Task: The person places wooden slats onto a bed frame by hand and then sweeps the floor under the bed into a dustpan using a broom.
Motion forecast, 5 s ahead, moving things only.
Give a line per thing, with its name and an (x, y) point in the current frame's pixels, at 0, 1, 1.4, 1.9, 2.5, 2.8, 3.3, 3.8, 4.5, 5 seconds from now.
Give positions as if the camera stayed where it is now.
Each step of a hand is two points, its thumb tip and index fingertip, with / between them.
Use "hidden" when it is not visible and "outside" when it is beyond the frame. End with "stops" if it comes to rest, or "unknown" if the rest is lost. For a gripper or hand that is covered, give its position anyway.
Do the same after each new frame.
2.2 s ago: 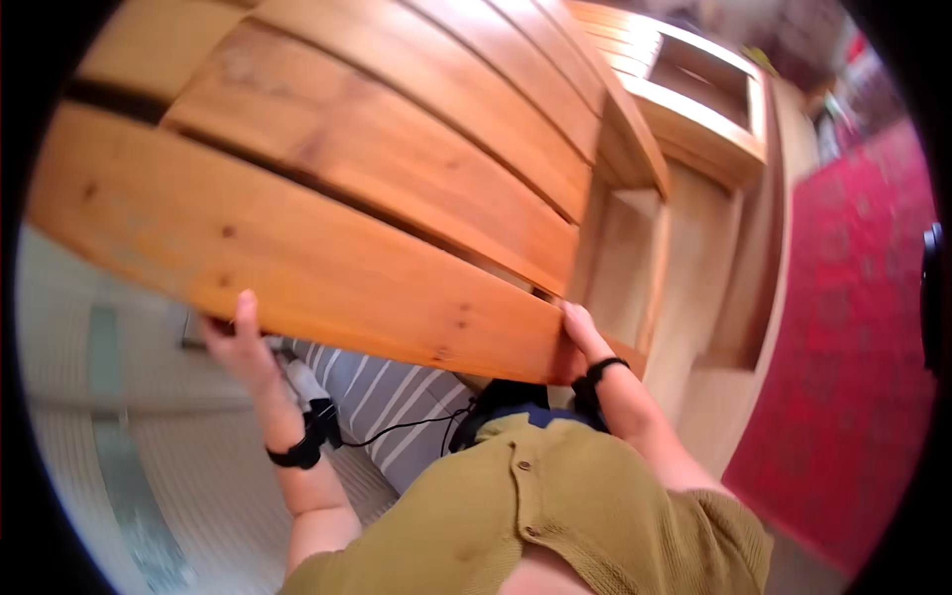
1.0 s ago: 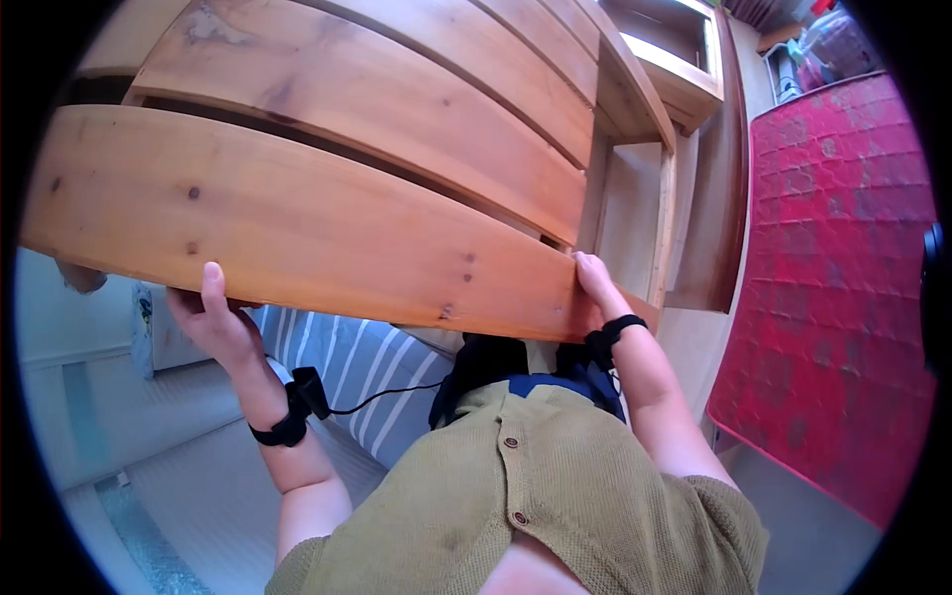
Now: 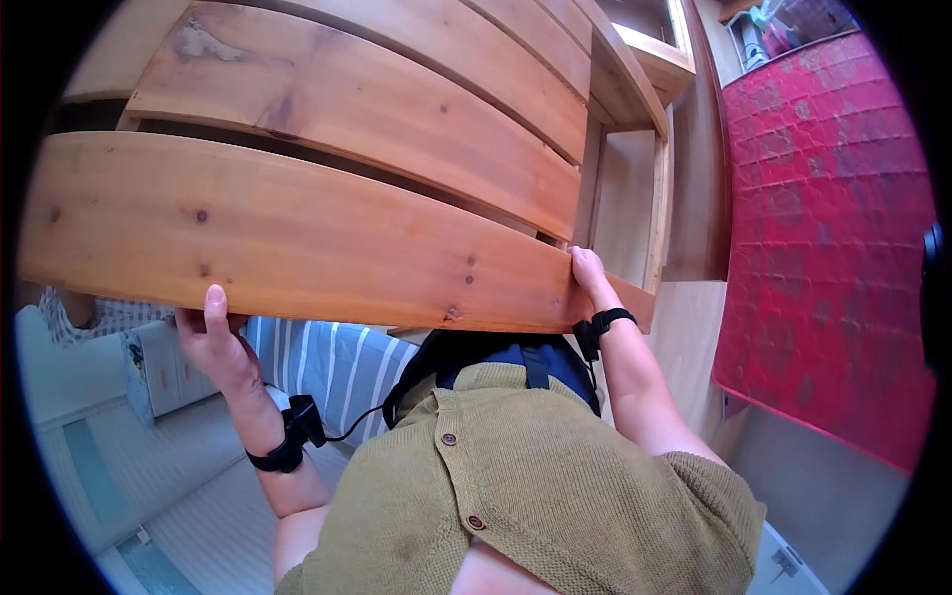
wooden slatted bed frame section: (364, 149) (340, 111) (313, 104) (311, 96) (289, 114) (286, 109) (343, 114) (334, 99) (348, 95) (363, 97)
left hand: (213, 287)/(196, 270) (250, 258)/(243, 249) (256, 239)/(254, 238) (253, 237)/(254, 236) (266, 220)/(266, 230) (264, 219)/(260, 227) (374, 186)/(348, 181) stops
right hand: (573, 250)/(568, 254) (581, 245)/(578, 256) (582, 233)/(581, 242) (570, 237)/(573, 248) (602, 234)/(603, 248) (596, 238)/(601, 253) (578, 234)/(585, 249) (566, 235)/(573, 247) (553, 231)/(557, 241) (547, 217)/(553, 232)

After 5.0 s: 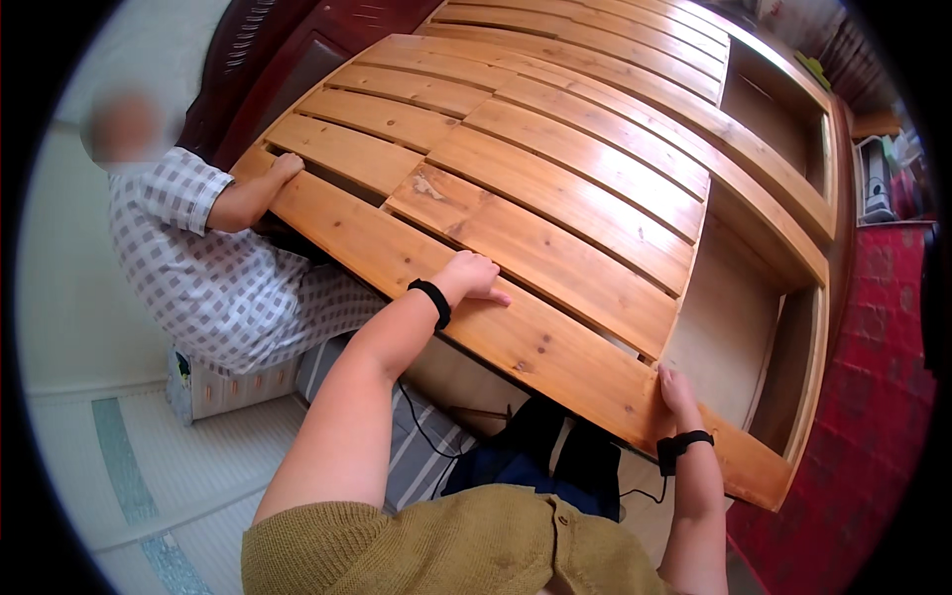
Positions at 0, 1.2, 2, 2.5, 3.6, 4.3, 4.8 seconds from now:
wooden slatted bed frame section: (521, 208) (539, 223) (593, 263) stops
left hand: (508, 305)/(483, 280) (492, 343)/(484, 316) (503, 534)/(494, 520) (487, 542)/(481, 532) (495, 560)/(488, 552) (505, 572)/(499, 565) (499, 568)/(492, 560)
right hand: (663, 363)/(662, 374) (647, 352)/(653, 363) (643, 352)/(659, 363) (644, 353)/(661, 363) (648, 350)/(667, 354) (637, 348)/(660, 350) (680, 355)/(686, 357)

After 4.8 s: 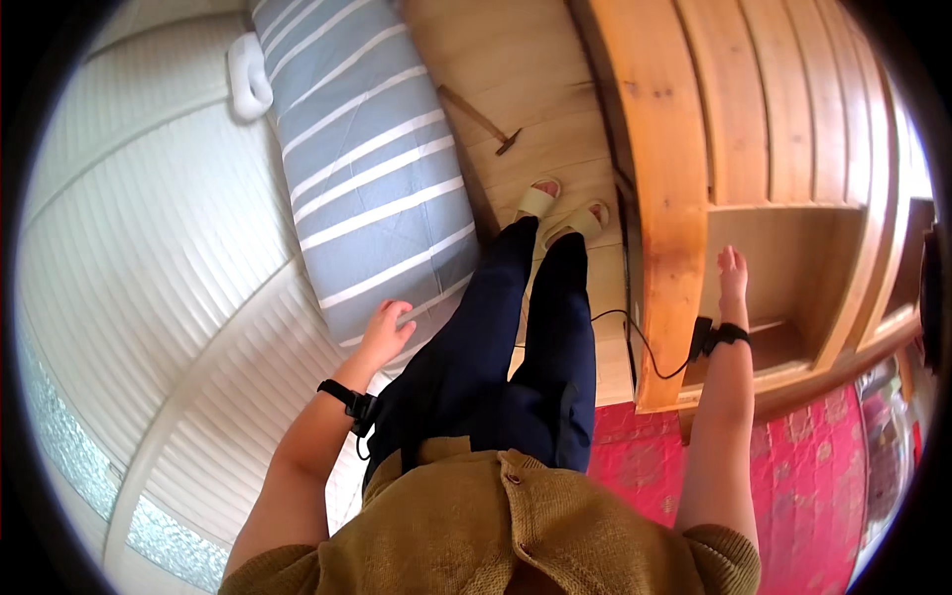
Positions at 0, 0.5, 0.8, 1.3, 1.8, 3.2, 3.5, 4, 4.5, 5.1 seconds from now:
blue long-handled dustpan: hidden (499, 421) (499, 421) (499, 421) (499, 421) (470, 547) (478, 505) (501, 460) (512, 540) (598, 542)
blue broom with metal handle: hidden hidden hidden (498, 464) (498, 464) (498, 464) (498, 464) (502, 466) (495, 528) (600, 539)
left hand: (412, 323)/(407, 307) (398, 223)/(397, 203) (525, 236)/(528, 209) (635, 429)/(644, 415) (640, 475)/(645, 466) (496, 558)/(498, 555) (520, 565)/(527, 561) (529, 573)/(541, 567) (535, 552)/(540, 547) (548, 562)/(551, 555)
right hand: (727, 246)/(722, 250) (594, 484)/(591, 480) (509, 477)/(504, 474) (500, 491)/(497, 487) (477, 497)/(472, 493) (435, 499)/(436, 496) (439, 465)/(438, 461) (460, 451)/(460, 450) (437, 504)/(435, 505) (507, 547)/(509, 543)

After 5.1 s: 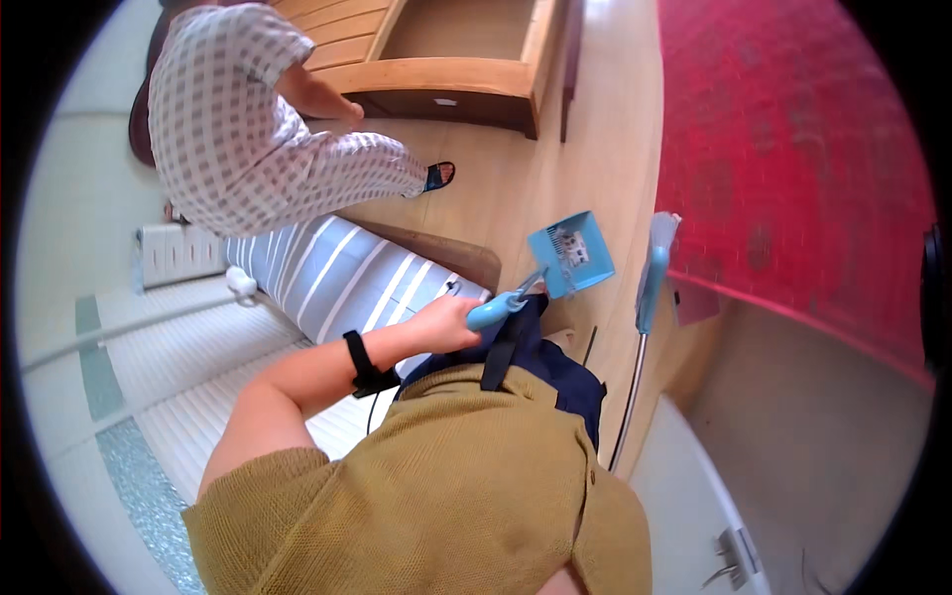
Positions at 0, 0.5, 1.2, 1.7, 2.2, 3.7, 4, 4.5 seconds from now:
blue long-handled dustpan: (568, 256) (473, 182) (396, 193) (406, 187) (401, 199) (410, 202) (414, 204) (432, 208)
blue broom with metal handle: (653, 283) (531, 138) (353, 143) (287, 141) (318, 133) (317, 137) (366, 132) (391, 153)
left hand: (477, 336)/(478, 324) (378, 248)/(376, 248) (319, 269)/(320, 272) (318, 237)/(320, 247) (322, 242)/(322, 253) (337, 234)/(338, 244) (346, 265)/(346, 275) (368, 295)/(371, 298)
right hand: (612, 455)/(619, 450) (661, 337)/(669, 337) (494, 158)/(513, 162) (360, 116)/(373, 112) (396, 110)/(409, 106) (388, 109)/(398, 106) (462, 126)/(479, 129) (506, 147)/(523, 151)

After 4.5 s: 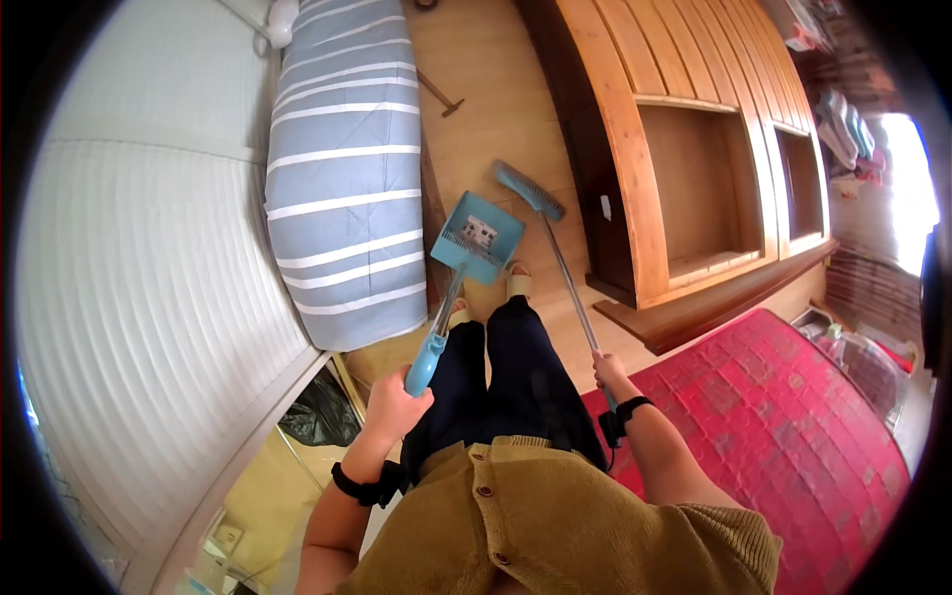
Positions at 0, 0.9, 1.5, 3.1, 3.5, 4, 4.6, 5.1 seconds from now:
blue long-handled dustpan: (476, 239) (488, 251) (510, 288) (515, 302) (514, 310) (523, 352) (513, 419) (514, 409)
blue broom with metal handle: (533, 195) (513, 127) (542, 221) (532, 213) (509, 155) (515, 296) (553, 302) (554, 269)
left hand: (427, 389)/(417, 378) (490, 399)/(479, 401) (480, 409)/(467, 399) (471, 376)/(458, 364) (508, 417)/(499, 411) (508, 412)/(497, 404) (489, 497)/(479, 487) (491, 486)/(480, 478)
right hand: (593, 348)/(595, 366) (589, 230)/(597, 246) (642, 341)/(646, 351) (627, 349)/(629, 364) (606, 235)/(612, 252) (631, 374)/(637, 385) (654, 386)/(658, 398) (620, 340)/(625, 358)

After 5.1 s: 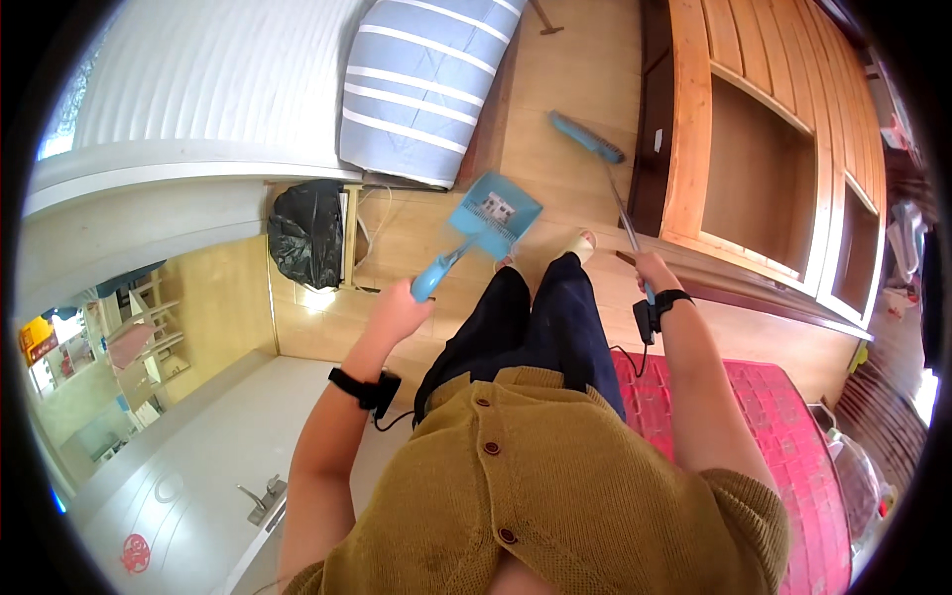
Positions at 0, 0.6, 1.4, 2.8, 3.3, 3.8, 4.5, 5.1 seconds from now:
blue long-handled dustpan: (494, 217) (506, 218) (493, 230) (655, 343) (706, 388) (716, 392) (698, 398) (711, 401)
blue broom with metal handle: (591, 141) (543, 210) (565, 198) (645, 350) (689, 379) (699, 380) (683, 385) (693, 385)
left hand: (426, 301)/(419, 291) (455, 265)/(448, 261) (445, 277)/(438, 265) (579, 365)/(583, 357) (647, 399)/(651, 392) (662, 406)/(666, 398) (660, 405)/(664, 396) (671, 403)/(675, 396)
right hand: (636, 250)/(636, 272) (645, 362)/(645, 383) (622, 312)/(625, 328) (677, 485)/(676, 482) (701, 505)/(701, 501) (700, 506)/(699, 505) (687, 509)/(687, 507) (688, 503)/(688, 501)

